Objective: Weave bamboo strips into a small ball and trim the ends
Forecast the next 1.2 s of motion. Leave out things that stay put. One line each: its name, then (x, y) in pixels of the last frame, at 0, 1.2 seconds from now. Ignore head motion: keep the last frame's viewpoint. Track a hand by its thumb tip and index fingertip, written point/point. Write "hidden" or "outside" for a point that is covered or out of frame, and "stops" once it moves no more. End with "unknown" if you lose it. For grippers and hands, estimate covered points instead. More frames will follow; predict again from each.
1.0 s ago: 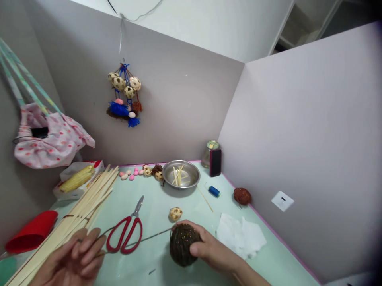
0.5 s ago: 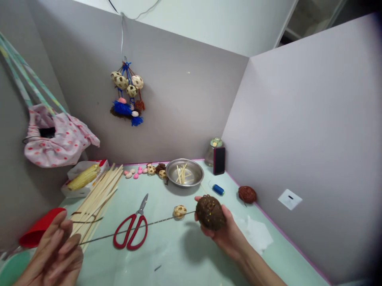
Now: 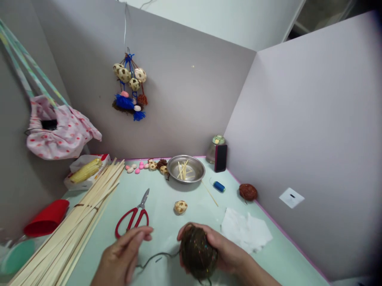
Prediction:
dark olive-brown yarn ball: (198, 252) (193, 267)
right hand: (210, 236)/(180, 240) (195, 249)/(175, 253)

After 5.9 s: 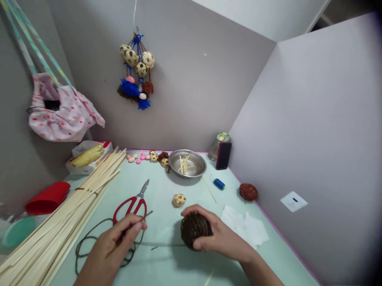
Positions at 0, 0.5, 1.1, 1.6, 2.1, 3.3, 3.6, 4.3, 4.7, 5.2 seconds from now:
dark olive-brown yarn ball: (195, 230) (188, 229) (182, 232) (182, 232) (182, 232) (182, 232) (182, 232) (248, 206) (260, 222) (260, 222)
red-handled scissors: (135, 203) (135, 203) (132, 199) (144, 181) (176, 274) (158, 278) (154, 281) (158, 285) stops
length of dark olive-brown yarn: (95, 238) (122, 253) (108, 231) (119, 230) (118, 251) (111, 273) (108, 280) (111, 278) (92, 259) (93, 254)
left hand: (140, 223)/(143, 228) (129, 235)/(125, 246) (134, 243)/(131, 255) (128, 239)/(124, 251) (131, 225)/(128, 238) unknown
right hand: (192, 248)/(186, 217) (183, 242)/(176, 215) (135, 198)/(136, 196) (150, 184)/(146, 172) (201, 239)/(165, 270) outside/(167, 276) (165, 282)/(169, 279) (253, 209)/(249, 200) (161, 225)/(154, 259) (196, 199)/(189, 200)

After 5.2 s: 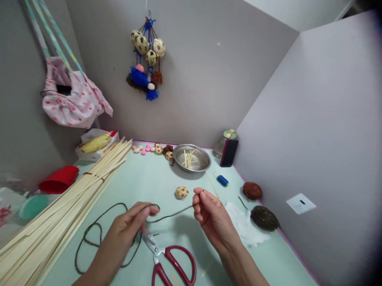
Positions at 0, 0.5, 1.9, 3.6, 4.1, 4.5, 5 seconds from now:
length of dark olive-brown yarn: (100, 232) (100, 236) (101, 227) (100, 234) (98, 238) (97, 240) (102, 236)
left hand: (151, 207)/(157, 211) (164, 220)/(167, 243) (144, 201)/(144, 222) (152, 209)/(153, 233) (154, 211)/(156, 234) (159, 216)/(161, 238) (165, 223)/(166, 243)
right hand: (200, 191)/(193, 191) (174, 224)/(168, 221) (188, 269)/(184, 274) outside unknown

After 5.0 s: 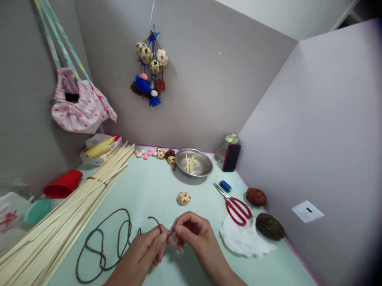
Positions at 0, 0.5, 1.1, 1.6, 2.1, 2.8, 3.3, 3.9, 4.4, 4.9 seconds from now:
length of dark olive-brown yarn: (104, 243) (108, 246) (108, 247) (109, 247) (109, 247) (109, 247) (107, 246) (138, 225) (128, 223) (144, 213)
left hand: (167, 231)/(168, 252) (170, 257)/(175, 267) (174, 245)/(181, 258) (175, 245)/(182, 254) (174, 245)/(181, 254) (176, 237)/(180, 251) (166, 226)/(167, 243) (166, 229)/(166, 247) (167, 241)/(170, 253) (162, 235)/(166, 242)
right hand: (172, 227)/(174, 233) (168, 235)/(170, 242) (168, 255)/(159, 249) (170, 234)/(174, 237) (169, 239)/(173, 226) (175, 231)/(176, 236) (175, 231)/(165, 225) (232, 190)/(228, 191) (172, 232)/(177, 253) (190, 213)/(182, 218)

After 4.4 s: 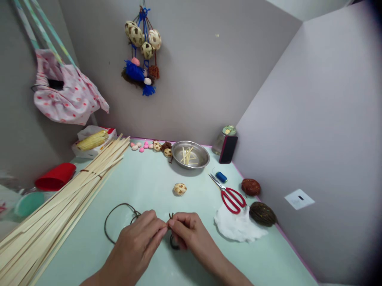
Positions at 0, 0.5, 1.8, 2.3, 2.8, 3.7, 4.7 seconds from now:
length of dark olive-brown yarn: (122, 213) (139, 203) (173, 213) (178, 203) (170, 226) (167, 234) (187, 190)
left hand: (161, 228)/(165, 239) (156, 223)/(160, 230) (156, 221)/(158, 232) (144, 206)/(142, 218) (125, 191)/(115, 206) (168, 224)/(162, 223) (134, 199)/(133, 200)
right hand: (166, 220)/(171, 240) (184, 202)/(177, 207) (172, 217)/(175, 234) (198, 196)/(196, 210) (165, 255)/(164, 271) (165, 234)/(164, 220) (249, 175)/(249, 178)

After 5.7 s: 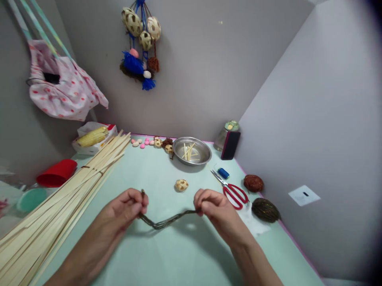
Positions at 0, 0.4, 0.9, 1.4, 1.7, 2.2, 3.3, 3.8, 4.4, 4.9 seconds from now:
length of dark olive-brown yarn: (167, 222) (171, 232) (172, 223) (177, 200) (180, 204) (163, 213) (167, 219) (166, 222) (166, 220) (170, 220)
left hand: (144, 199)/(142, 202) (172, 222)/(167, 227) (174, 229)/(172, 224) (153, 204)/(153, 206) (158, 211)/(154, 236) (149, 203)/(150, 217) (167, 233)/(168, 239) (169, 229)/(176, 216) (167, 225)/(162, 206) (163, 223)/(166, 229)
right hand: (199, 204)/(201, 206) (170, 229)/(177, 225) (179, 216)/(180, 216) (206, 189)/(206, 191) (209, 185)/(209, 186) (175, 229)/(174, 234) (170, 226)/(169, 228) (172, 222)/(172, 223) (175, 217)/(177, 220) (174, 219)/(176, 220)

